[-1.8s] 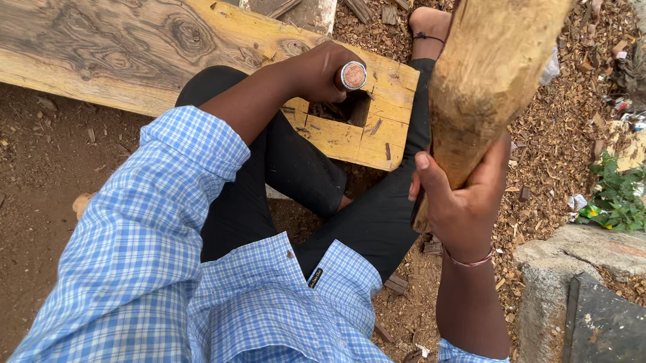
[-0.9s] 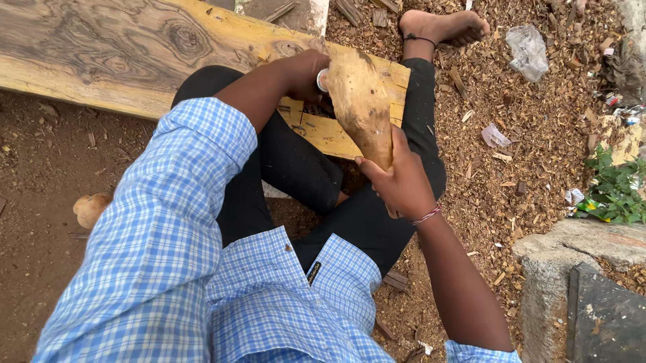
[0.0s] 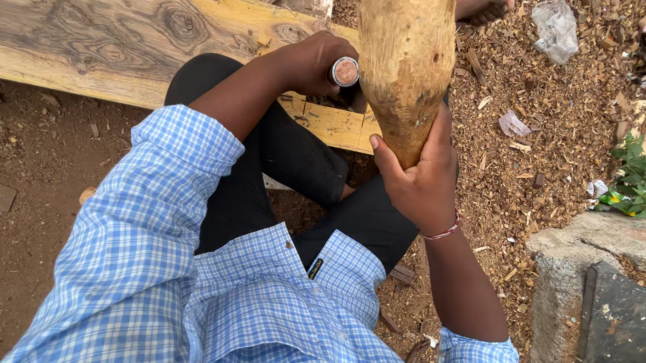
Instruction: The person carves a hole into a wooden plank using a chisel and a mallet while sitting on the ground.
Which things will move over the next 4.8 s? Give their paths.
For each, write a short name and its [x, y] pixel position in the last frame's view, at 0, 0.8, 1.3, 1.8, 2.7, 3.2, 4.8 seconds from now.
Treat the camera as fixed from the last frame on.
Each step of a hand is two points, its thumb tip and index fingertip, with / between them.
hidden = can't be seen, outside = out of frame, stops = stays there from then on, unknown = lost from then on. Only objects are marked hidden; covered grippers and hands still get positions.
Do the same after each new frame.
chisel with blue-ringed wooden handle: [344, 73] [340, 63] [340, 64] [336, 82] [329, 114] [358, 44] hidden
wooden club mallet: [406, 81] [391, 78] [402, 77] [355, 101] [414, 163] [430, 161] [433, 150]
left hand: [338, 87]/[346, 75] [334, 83]/[346, 61] [328, 82]/[340, 69] [325, 81]/[339, 65] [321, 137]/[339, 111] [360, 58]/[371, 46] unknown
right hand: [377, 140]/[421, 98] [371, 131]/[407, 86] [362, 130]/[407, 87] [355, 121]/[394, 78] [393, 199]/[406, 185] [409, 186]/[416, 176] [413, 182]/[419, 174]

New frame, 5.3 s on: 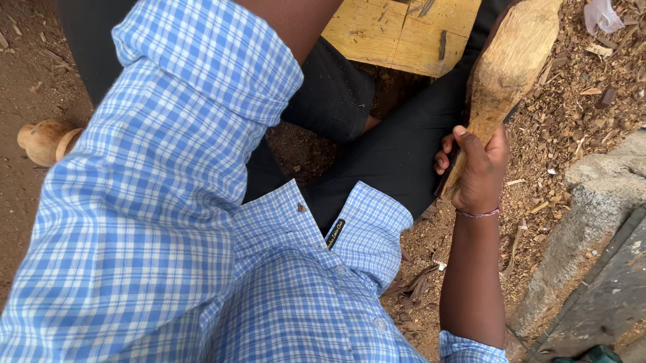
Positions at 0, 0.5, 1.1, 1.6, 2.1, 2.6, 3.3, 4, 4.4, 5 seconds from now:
chisel with blue-ringed wooden handle: hidden hidden outside outside outside outside [405, 47] outside outside outside
wooden club mallet: [499, 86] [538, 98] outside outside [515, 6] outside [485, 92] [502, 79] [499, 81] outside
right hand: [459, 129]/[470, 114] [473, 141]/[497, 124] [485, 76]/[549, 14] [514, 59]/outside [454, 88]/[501, 29] [559, 107]/outside [443, 133]/[449, 132] [458, 120]/[458, 121] [459, 119]/[459, 117] outside

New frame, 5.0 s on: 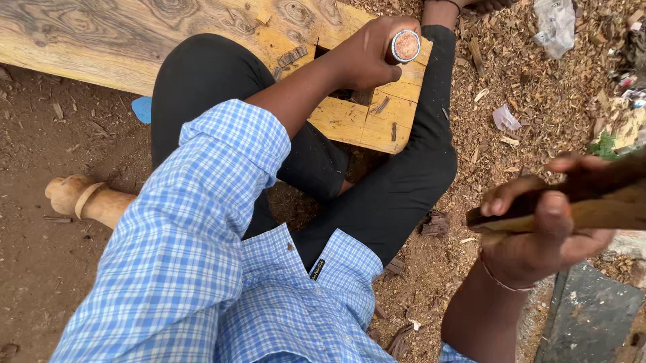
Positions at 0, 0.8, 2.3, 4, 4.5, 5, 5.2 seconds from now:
chisel with blue-ringed wooden handle: [403, 47] [396, 51] [408, 113] hidden [421, 58] [422, 68] [416, 81]
wooden club mallet: [606, 197] hidden [449, 158] [440, 154] [439, 154] [517, 145] [514, 141]
left hand: [400, 69]/[407, 51] [386, 76]/[395, 52] [396, 117]/[410, 113] unknown
right hand: [545, 204]/[567, 185] [492, 127]/[528, 110] [421, 187]/[427, 186] [415, 183]/[422, 181] [413, 183]/[419, 180] [446, 187]/[465, 178] [435, 174]/[468, 163]

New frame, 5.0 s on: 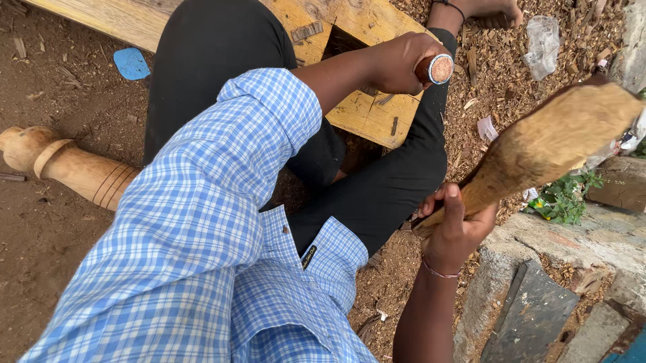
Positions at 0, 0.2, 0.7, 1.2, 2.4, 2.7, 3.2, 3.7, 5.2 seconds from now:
chisel with blue-ringed wooden handle: [436, 70] [427, 82] [423, 76] [412, 56] [401, 38] [382, 41] [394, 41] [399, 40] [394, 43]
wooden club mallet: [525, 156] [527, 152] [538, 151] [455, 163] [443, 160] [443, 167] [444, 164] [442, 164] [438, 88]
left hand: [420, 91]/[445, 70] [406, 95]/[427, 83] [416, 84]/[429, 73] [416, 65]/[422, 56] [402, 54]/[399, 51] [377, 59]/[384, 43] [397, 56]/[403, 48] [405, 54]/[405, 47] [395, 55]/[403, 42]
right hand: [452, 189]/[469, 182] [446, 175]/[478, 168] [449, 172]/[467, 168] [416, 192]/[422, 192] [416, 185]/[414, 186] [416, 188]/[415, 189] [416, 187]/[418, 187] [415, 187]/[417, 187] [399, 139]/[444, 103]

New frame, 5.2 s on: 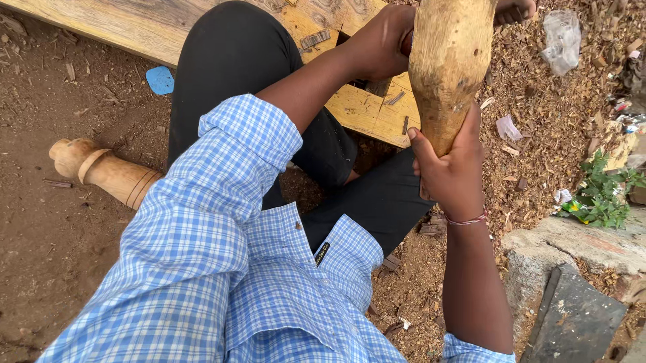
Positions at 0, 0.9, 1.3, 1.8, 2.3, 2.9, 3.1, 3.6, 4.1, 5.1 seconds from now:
chisel with blue-ringed wooden handle: [407, 44] [421, 40] [418, 35] [409, 47] [394, 43] [400, 10] [418, 43] outside [416, 4] [414, 65]
wooden club mallet: [448, 81] [490, 77] [549, 85] [509, 89] [475, 85] [450, 165] [449, 168] [459, 171] [466, 190] [460, 181]
left hand: [409, 56]/[415, 43] [414, 57]/[432, 29] [407, 55]/[431, 29] [399, 62]/[418, 44] [392, 64]/[400, 46] [413, 41]/[415, 33] [431, 59]/[436, 50] outside [451, 14]/outside [419, 77]/[415, 60]
right hand: [413, 133]/[456, 95] [438, 124]/[488, 87] [465, 125]/[498, 101] [448, 142]/[477, 112] [429, 134]/[456, 107] [423, 185]/[431, 175] [422, 183]/[427, 179] [435, 184]/[436, 182] [436, 207]/[438, 198] [434, 201]/[433, 197]

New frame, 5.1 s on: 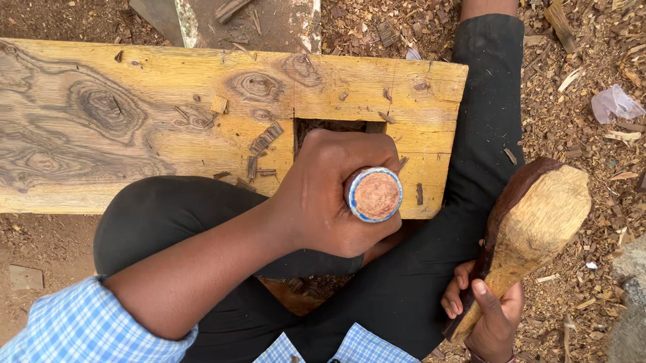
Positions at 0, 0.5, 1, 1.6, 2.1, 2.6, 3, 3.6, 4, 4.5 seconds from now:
chisel with blue-ringed wooden handle: [372, 194] [398, 236] [345, 150] [331, 234] [336, 209] [330, 194] [356, 187] [310, 187] [252, 187] [300, 208]
wooden club mallet: [522, 237] [526, 243] [539, 248] [519, 241] outside [420, 358] outside [400, 315] [510, 268] [547, 262]
left hand: [387, 207]/[370, 189] [407, 241]/[386, 220] [389, 158]/[369, 139] [371, 247]/[346, 236] [356, 233]/[345, 214] [363, 221]/[357, 191] [365, 215]/[360, 192] [358, 212]/[354, 191] [321, 209]/[306, 206] [361, 207]/[342, 189]
right hand: [479, 278]/[483, 258] [482, 284]/[487, 249] [489, 286]/[496, 252] [479, 280]/[490, 252] outside outside outside/[544, 362] [403, 359]/[489, 321] [461, 301]/[489, 272] [490, 293]/[502, 272]

